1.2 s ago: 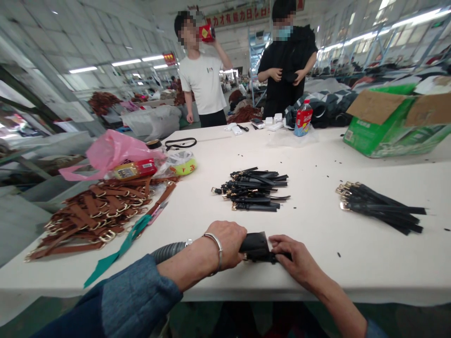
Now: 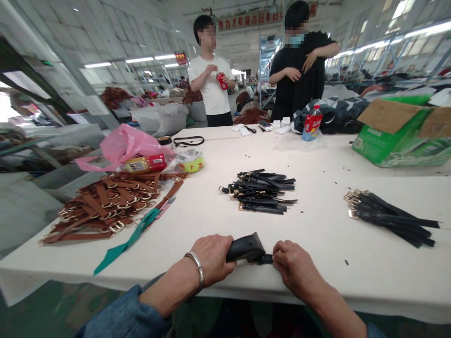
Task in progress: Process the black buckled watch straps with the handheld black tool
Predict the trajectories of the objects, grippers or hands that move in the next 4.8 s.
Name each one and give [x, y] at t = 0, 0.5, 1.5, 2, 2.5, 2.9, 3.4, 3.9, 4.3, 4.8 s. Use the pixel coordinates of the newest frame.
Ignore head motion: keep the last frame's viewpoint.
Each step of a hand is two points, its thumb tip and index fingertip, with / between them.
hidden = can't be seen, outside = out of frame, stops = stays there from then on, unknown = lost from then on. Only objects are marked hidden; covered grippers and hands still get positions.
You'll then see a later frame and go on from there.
black handheld nozzle tool with hose: [238, 249] [237, 250] [207, 248] [205, 244] stops
pink thread snips with teal ribbon: [163, 208] [163, 208] [163, 208] [167, 206] [209, 229] [265, 260] [272, 261] [272, 259] [271, 259] [192, 211]
black buckled watch strap: [269, 259] [278, 260] hidden hidden [273, 259] [276, 259] [272, 258] [271, 256] [271, 256] [280, 261]
left hand: [233, 261]/[229, 252] [233, 264]/[228, 255] [201, 237]/[198, 226] [170, 211]/[166, 208] unknown
right hand: [278, 261]/[276, 270] [285, 252]/[286, 260] unknown

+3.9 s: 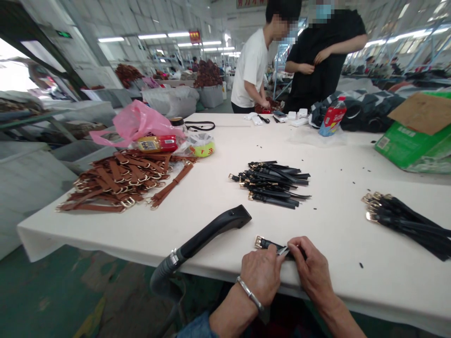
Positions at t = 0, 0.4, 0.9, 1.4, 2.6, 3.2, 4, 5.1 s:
black handheld nozzle tool with hose: [213, 228] [213, 228] [213, 228] [213, 228] [235, 259] [234, 258] [232, 259] [242, 255]
pink thread snips with teal ribbon: [282, 252] [281, 252] [204, 195] [165, 201] stops
black buckled watch strap: [279, 249] [279, 249] [290, 255] [289, 254] [282, 256] stops
left hand: [282, 257]/[276, 258] [281, 255]/[275, 257] [209, 201]/[203, 202] [205, 217]/[203, 209] [236, 278]/[234, 258] [231, 274]/[230, 257] [226, 278]/[226, 262] [235, 268]/[237, 255]
right hand: [292, 246]/[289, 250] [291, 247]/[288, 250] [325, 250]/[316, 253] unknown

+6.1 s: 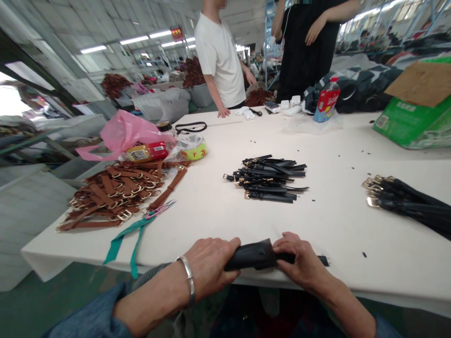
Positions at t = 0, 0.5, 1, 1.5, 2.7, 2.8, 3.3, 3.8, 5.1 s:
black handheld nozzle tool with hose: [245, 257] [238, 262] [235, 265] [233, 260] [250, 252] [254, 252] [262, 252] [269, 254] [261, 243]
left hand: [235, 272]/[234, 260] [229, 276]/[231, 262] [227, 278]/[229, 264] [224, 278]/[224, 266] [238, 263]/[239, 251] [242, 264]/[243, 251] [246, 262]/[248, 250] [249, 264]/[251, 252] [251, 256]/[250, 244]
right hand: [278, 264]/[271, 257] [279, 265]/[271, 259] [278, 264]/[271, 258] [289, 263]/[279, 249] [289, 264]/[279, 240] [290, 264]/[280, 243] [292, 262]/[284, 239] [291, 261]/[284, 245] [290, 261]/[287, 252]

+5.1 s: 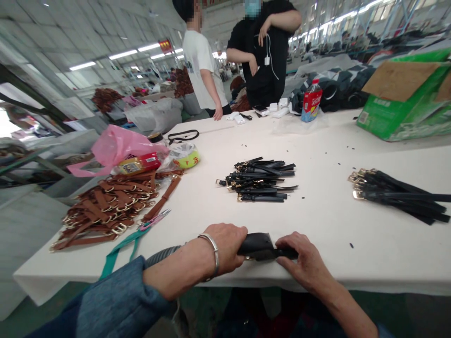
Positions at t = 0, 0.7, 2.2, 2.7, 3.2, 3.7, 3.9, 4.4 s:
black handheld nozzle tool with hose: [251, 244] [222, 255] hidden hidden [216, 282] [222, 276] [221, 274] [218, 276]
black buckled watch strap: [284, 252] [274, 254] [369, 225] stops
black buckled watch strap: [261, 199] [261, 199] [261, 199] [252, 206] [271, 257] stops
left hand: [241, 257]/[241, 246] [217, 271]/[216, 262] unknown
right hand: [282, 259]/[278, 250] [282, 261]/[277, 255] [296, 201]/[293, 195] [256, 208]/[254, 209] [271, 271]/[259, 254] [266, 266]/[257, 259] [267, 265]/[258, 260] [273, 269]/[264, 262]

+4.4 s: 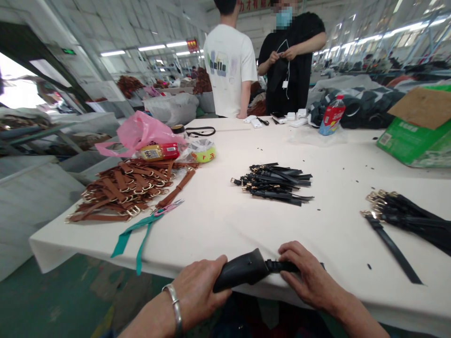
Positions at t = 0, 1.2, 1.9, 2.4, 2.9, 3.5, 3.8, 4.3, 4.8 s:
black handheld nozzle tool with hose: [235, 271] [234, 273] [241, 264] [245, 262] [244, 263] [236, 257] [230, 261] [232, 254] [244, 247]
left hand: [227, 291]/[228, 277] [225, 293]/[227, 281] [234, 280]/[233, 269] [235, 277]/[234, 268] [234, 278]/[233, 269] [232, 273]/[230, 263] [222, 278]/[221, 269] [229, 269]/[227, 260] [241, 263]/[235, 253]
right hand: [288, 275]/[280, 267] [275, 246]/[271, 252] [285, 272]/[273, 260] [287, 272]/[280, 262] [287, 272]/[279, 263] stops

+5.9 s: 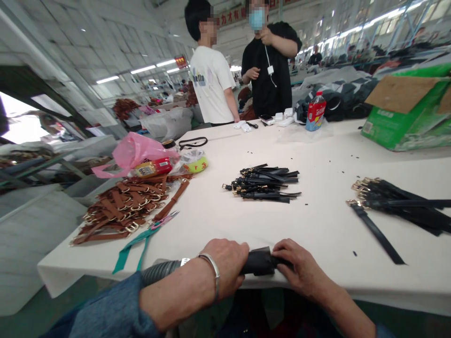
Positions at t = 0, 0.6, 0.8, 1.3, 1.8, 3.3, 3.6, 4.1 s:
black handheld nozzle tool with hose: [253, 262] [243, 255] [231, 244] [235, 245] [236, 245] [234, 259] [236, 256] [240, 254]
left hand: [238, 272]/[239, 261] [235, 266]/[233, 256] [224, 261]/[222, 252] [228, 262]/[225, 253] [227, 260]/[225, 252] [227, 274]/[224, 264] [228, 274]/[226, 264] [233, 271]/[231, 262]
right hand: [281, 266]/[271, 261] [281, 267]/[270, 261] [281, 268]/[270, 262] [281, 268]/[270, 262] [279, 269]/[270, 262] [278, 263]/[278, 267] [279, 264]/[278, 268] [281, 265]/[278, 264]

